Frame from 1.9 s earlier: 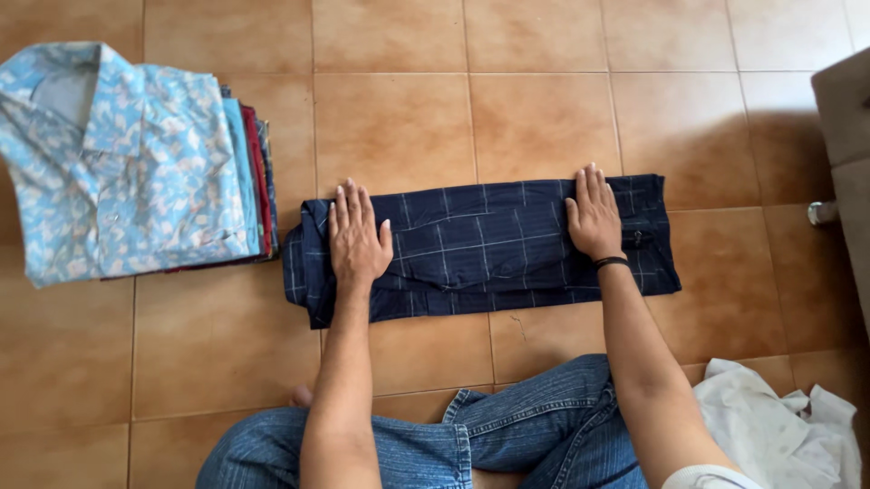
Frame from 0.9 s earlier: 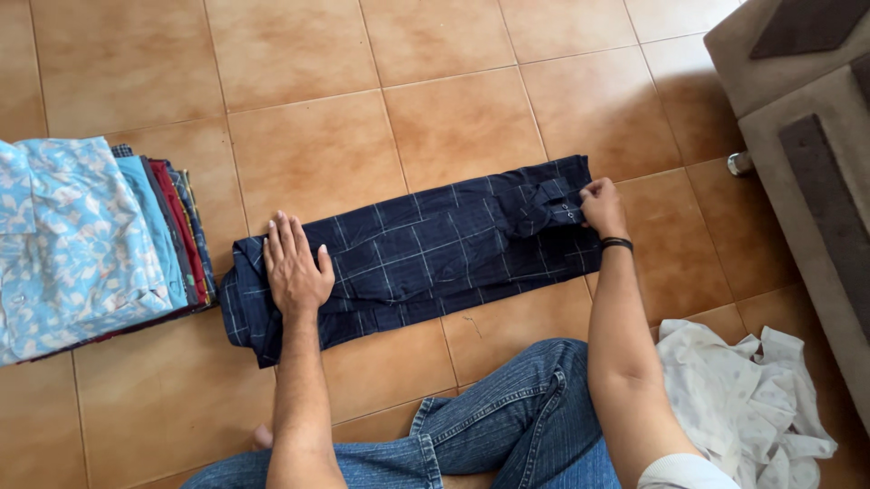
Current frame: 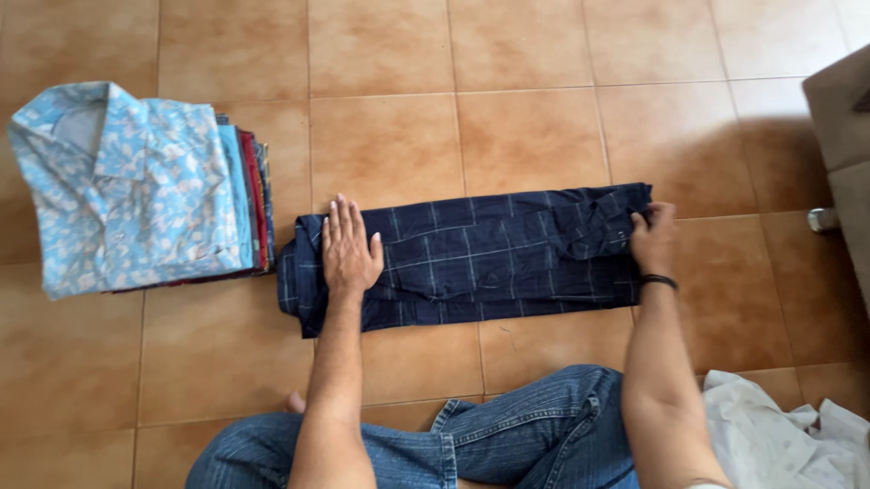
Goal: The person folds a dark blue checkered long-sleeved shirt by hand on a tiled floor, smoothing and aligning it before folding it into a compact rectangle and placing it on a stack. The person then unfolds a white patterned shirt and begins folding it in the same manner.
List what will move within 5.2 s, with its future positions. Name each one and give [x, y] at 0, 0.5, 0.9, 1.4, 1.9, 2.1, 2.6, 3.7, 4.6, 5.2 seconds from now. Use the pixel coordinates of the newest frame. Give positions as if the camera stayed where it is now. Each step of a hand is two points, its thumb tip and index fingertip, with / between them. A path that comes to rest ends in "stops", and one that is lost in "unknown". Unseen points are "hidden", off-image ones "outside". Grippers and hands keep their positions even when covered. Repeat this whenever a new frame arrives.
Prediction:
dark blue checkered shirt: [469, 258] [475, 262] [477, 262] [477, 262] [477, 262] [477, 262] [477, 262] [477, 262] [499, 274] [466, 223]
left hand: [378, 234]/[350, 201] [378, 234]/[349, 200] [376, 236]/[347, 202] [377, 233]/[340, 202] [376, 231]/[338, 201] [377, 232]/[339, 201] [375, 234]/[337, 202] [374, 239]/[350, 207] [430, 286]/[395, 250] [489, 265]/[469, 229]
right hand: [635, 210]/[652, 201] [638, 225]/[654, 219] [500, 218]/[502, 218] [531, 214]/[529, 185] [465, 235]/[464, 203] [499, 215]/[499, 183] [631, 194]/[638, 184] [500, 250]/[499, 225] [533, 282]/[548, 233] [556, 263]/[575, 232]

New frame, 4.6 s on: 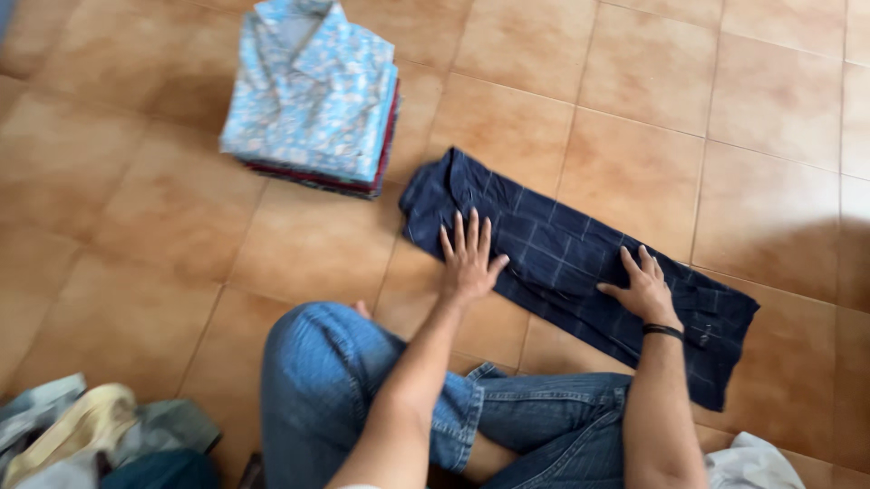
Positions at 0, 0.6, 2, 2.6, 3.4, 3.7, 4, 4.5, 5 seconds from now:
dark blue checkered shirt: [571, 266] [551, 217] [515, 194] [517, 202] [499, 215] [484, 232] [485, 236] [503, 217] [510, 209]
left hand: [507, 259]/[486, 219] [566, 253]/[556, 218] [444, 280]/[461, 274] [442, 330]/[475, 313] [441, 319]/[462, 311] [447, 327]/[457, 319] [467, 300]/[459, 276] [467, 246]/[456, 233] [463, 233]/[450, 233]
right hand: [598, 286]/[622, 247] [622, 278]/[647, 254] [544, 318]/[521, 276] [507, 370]/[512, 301] [494, 356]/[476, 331] [499, 359]/[496, 336] [515, 326]/[513, 304] [521, 235]/[522, 210] [542, 286]/[555, 281]

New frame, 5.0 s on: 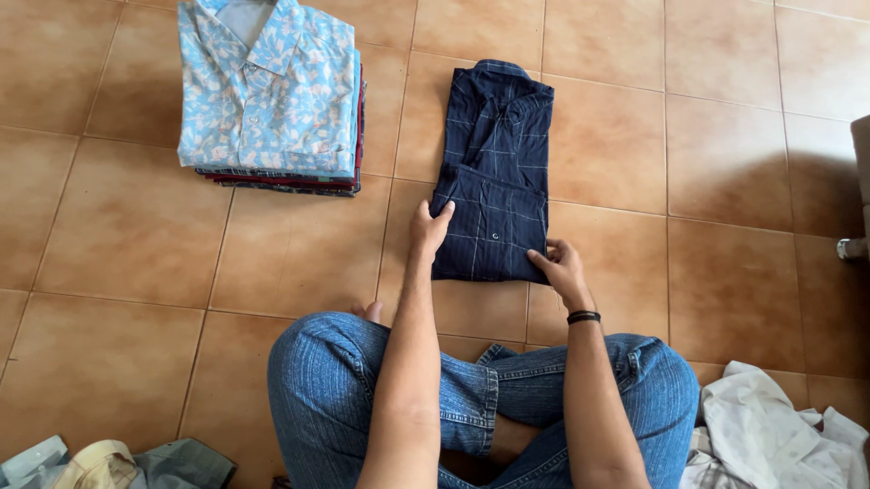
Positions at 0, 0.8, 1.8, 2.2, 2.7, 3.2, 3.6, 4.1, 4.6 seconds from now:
dark blue checkered shirt: [495, 177] [495, 170] [494, 175] [494, 178] [492, 181] [492, 181] [492, 181] [488, 197] [493, 192]
left hand: [450, 204]/[436, 205] [445, 195]/[443, 197] [452, 265]/[424, 247] [449, 274]/[424, 254] [486, 253]/[488, 223] [483, 244]/[483, 217] [483, 242]/[477, 208] [443, 240]/[419, 226] [442, 229]/[433, 235]
right hand: [532, 250]/[543, 243] [534, 244]/[548, 243] [522, 280]/[550, 251] [536, 279]/[559, 258] [486, 256]/[488, 227] [499, 236]/[501, 210] [499, 240]/[505, 212] [528, 252]/[545, 242] [542, 240]/[550, 236]

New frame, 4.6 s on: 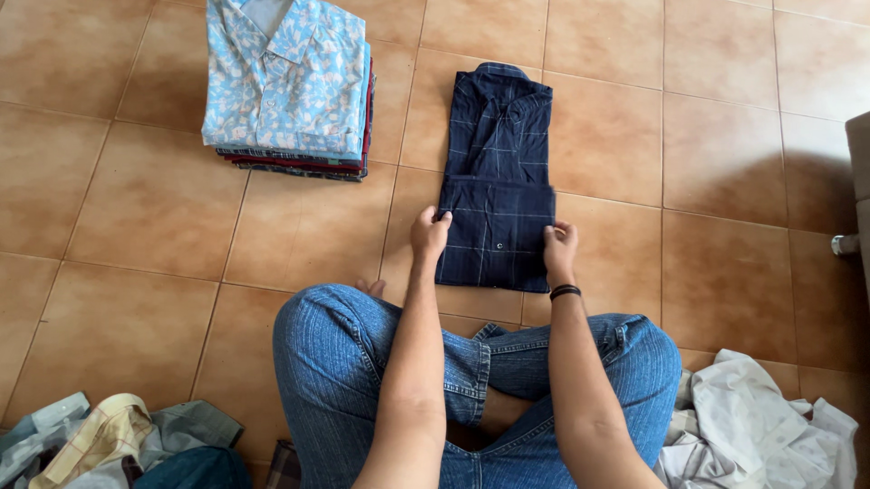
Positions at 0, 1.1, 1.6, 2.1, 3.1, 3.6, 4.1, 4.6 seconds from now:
left hand: [449, 213]/[441, 218] [468, 214]/[459, 206] [456, 205]/[445, 200] [458, 211]/[452, 207] [453, 215]/[443, 218] [447, 214]/[438, 213] [452, 213]/[437, 198] [495, 226]/[495, 200]
right hand: [544, 225]/[551, 221] [538, 226]/[541, 218] [538, 217]/[545, 214] [536, 213]/[538, 211] [550, 200]/[547, 203] [535, 210]/[547, 208] [527, 209]/[536, 192] [488, 227]/[486, 202]

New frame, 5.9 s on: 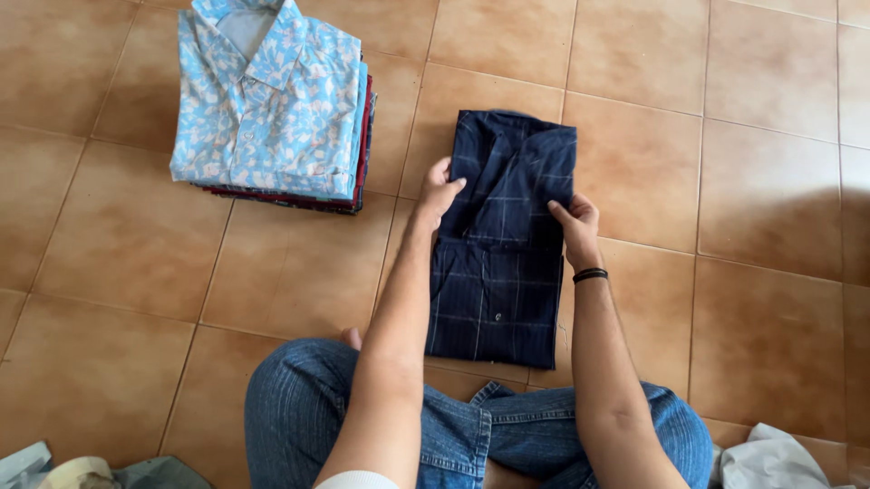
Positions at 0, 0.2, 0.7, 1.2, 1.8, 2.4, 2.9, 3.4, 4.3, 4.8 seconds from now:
dark blue checkered shirt: [500, 238] [499, 252] [491, 274] [487, 280] [486, 296] [492, 281] [491, 288] [484, 293] stops
left hand: [465, 180]/[467, 161] [463, 190]/[469, 168] [427, 276]/[436, 246] [451, 250]/[449, 235] [434, 265]/[429, 249] [451, 237]/[453, 230] [452, 227]/[441, 238] [439, 235]/[421, 223] [472, 257]/[475, 229] [463, 261]/[466, 236]
right hand: [549, 202]/[549, 194] [557, 217]/[559, 210] [544, 284]/[556, 260] [546, 258]/[550, 239] [553, 311]/[552, 295] [563, 259]/[561, 264] [549, 239]/[545, 258] [540, 261]/[551, 248] [486, 271]/[490, 242] [518, 263]/[527, 237]

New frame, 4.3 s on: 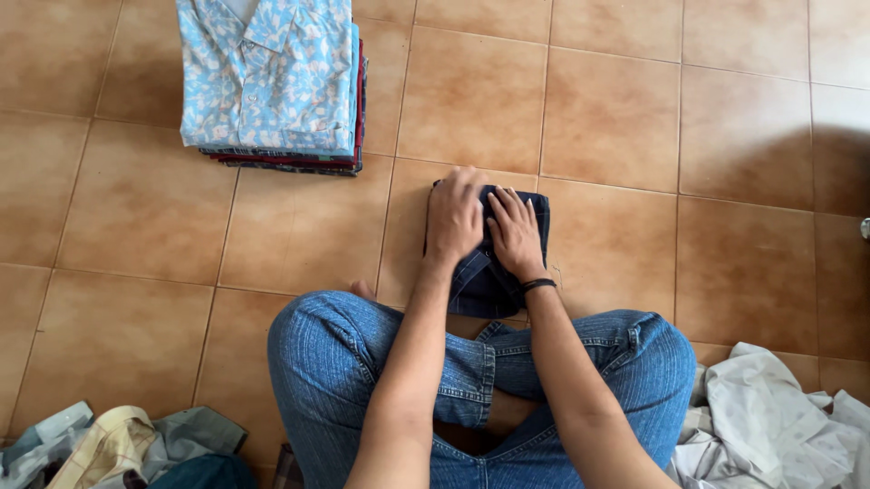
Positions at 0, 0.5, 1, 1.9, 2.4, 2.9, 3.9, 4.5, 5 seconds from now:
dark blue checkered shirt: [489, 249] [488, 247] [491, 243] [492, 248] [494, 245] [501, 252] [503, 240] [499, 222] [506, 213]
left hand: [478, 205]/[480, 177] [469, 211]/[471, 187] [449, 202]/[439, 201] [450, 196]/[444, 202] [443, 195]/[430, 190] [456, 200]/[455, 190] [466, 231]/[459, 218] [457, 228]/[434, 217] [465, 242]/[448, 218]
right hand: [491, 221]/[494, 194] [520, 214]/[528, 190] [532, 215]/[545, 216] [545, 204]/[547, 212] [548, 208]/[562, 197] [456, 241]/[459, 208] [535, 257]/[536, 248] [546, 242]/[553, 225] [535, 248]/[545, 233]

